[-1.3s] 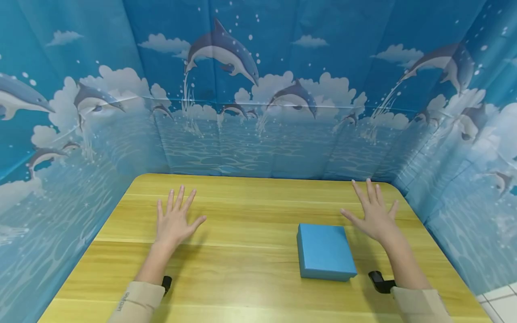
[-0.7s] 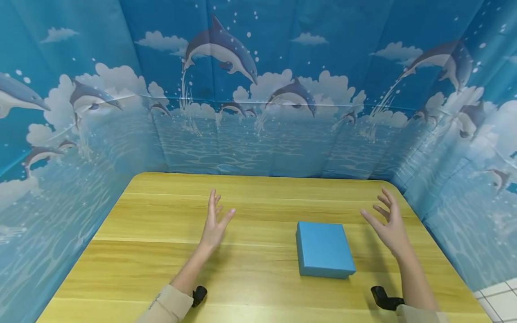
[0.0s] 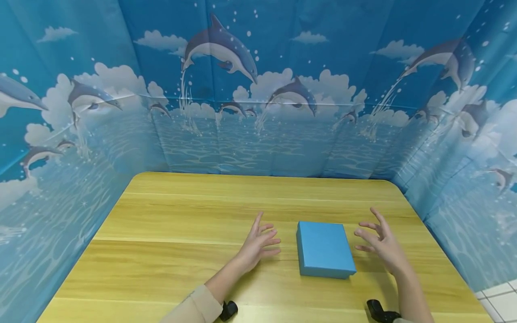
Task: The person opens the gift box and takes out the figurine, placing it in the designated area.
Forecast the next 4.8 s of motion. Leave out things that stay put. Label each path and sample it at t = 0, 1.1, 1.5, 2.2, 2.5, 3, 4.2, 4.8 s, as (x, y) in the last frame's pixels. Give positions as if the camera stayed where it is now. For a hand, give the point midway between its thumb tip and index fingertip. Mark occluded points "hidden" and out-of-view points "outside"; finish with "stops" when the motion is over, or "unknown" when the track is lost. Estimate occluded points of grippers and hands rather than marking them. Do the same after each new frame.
blue gift box lid: (326, 247) (326, 247) (325, 247) (326, 247) (327, 244) (330, 238) (340, 225) (335, 226)
left hand: (276, 220) (305, 237) (309, 237) (310, 238) (311, 236) (312, 230) (322, 228) (322, 223)
right hand: (374, 218) (355, 239) (355, 240) (355, 238) (357, 236) (360, 231) (372, 224) (372, 225)

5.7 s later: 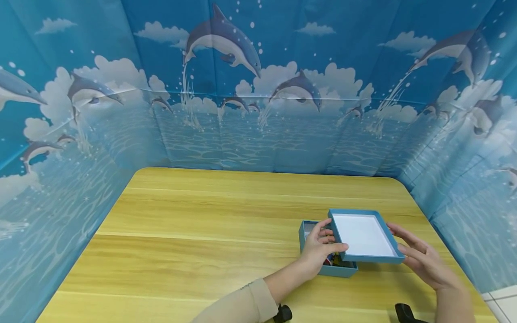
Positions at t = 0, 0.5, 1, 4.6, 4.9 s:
blue gift box lid: (364, 235) (384, 246) (401, 257) (402, 281) (403, 282)
left hand: (347, 232) (366, 242) (384, 251) (389, 276) (399, 274)
right hand: (402, 235) (423, 246) unknown

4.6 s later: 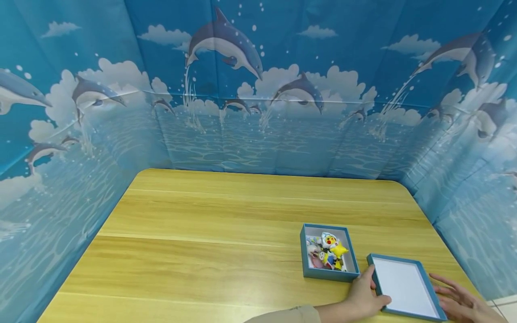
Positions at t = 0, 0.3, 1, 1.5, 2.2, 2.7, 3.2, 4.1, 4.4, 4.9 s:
left hand: (391, 281) (402, 279) (375, 245) (350, 238) (347, 242) (347, 244) stops

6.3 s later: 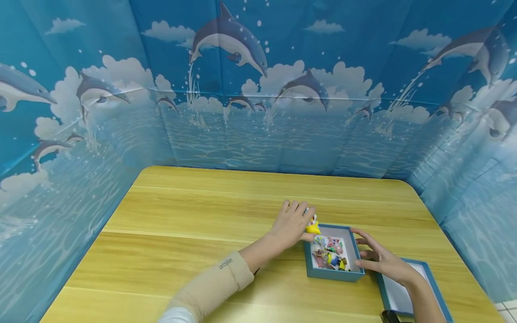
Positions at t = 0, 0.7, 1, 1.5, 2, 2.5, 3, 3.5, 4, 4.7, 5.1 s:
yellow figurine with white hood: (310, 223) (287, 221) (283, 224) stops
left hand: (322, 226) (299, 222) (296, 223) (294, 223) (293, 223) (293, 223) (302, 219) (322, 231) (337, 245) (344, 258) (344, 258)

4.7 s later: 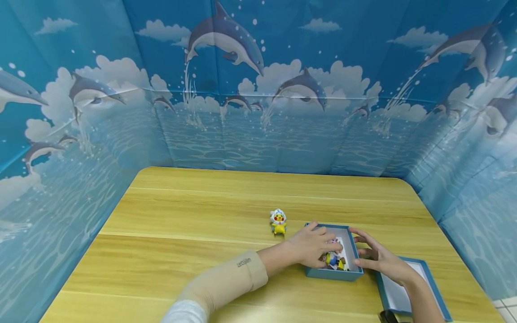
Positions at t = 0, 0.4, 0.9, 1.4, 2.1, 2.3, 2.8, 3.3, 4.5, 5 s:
small blue and yellow figurine: (332, 259) (333, 259) (331, 255) (330, 253) (330, 252) (330, 251) (330, 252) (330, 250) (320, 233) (297, 224)
left hand: (343, 258) (343, 258) (344, 255) (342, 250) (340, 248) (341, 248) (342, 249) (341, 250) (331, 233) (309, 225)

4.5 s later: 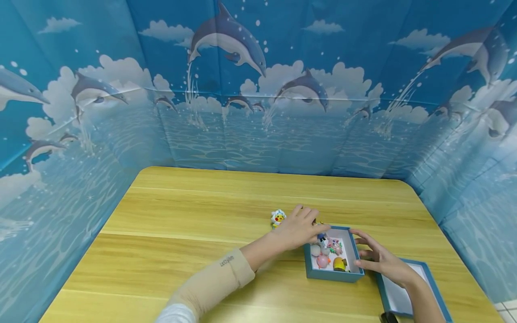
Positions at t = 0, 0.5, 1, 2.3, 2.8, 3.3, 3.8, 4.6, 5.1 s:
small blue and yellow figurine: (321, 234) (298, 225) (273, 223) (259, 230) (259, 230) (255, 228) (253, 227) stops
left hand: (332, 234) (310, 225) (285, 225) (273, 227) (276, 231) (272, 230) (271, 228) (287, 219) (309, 227)

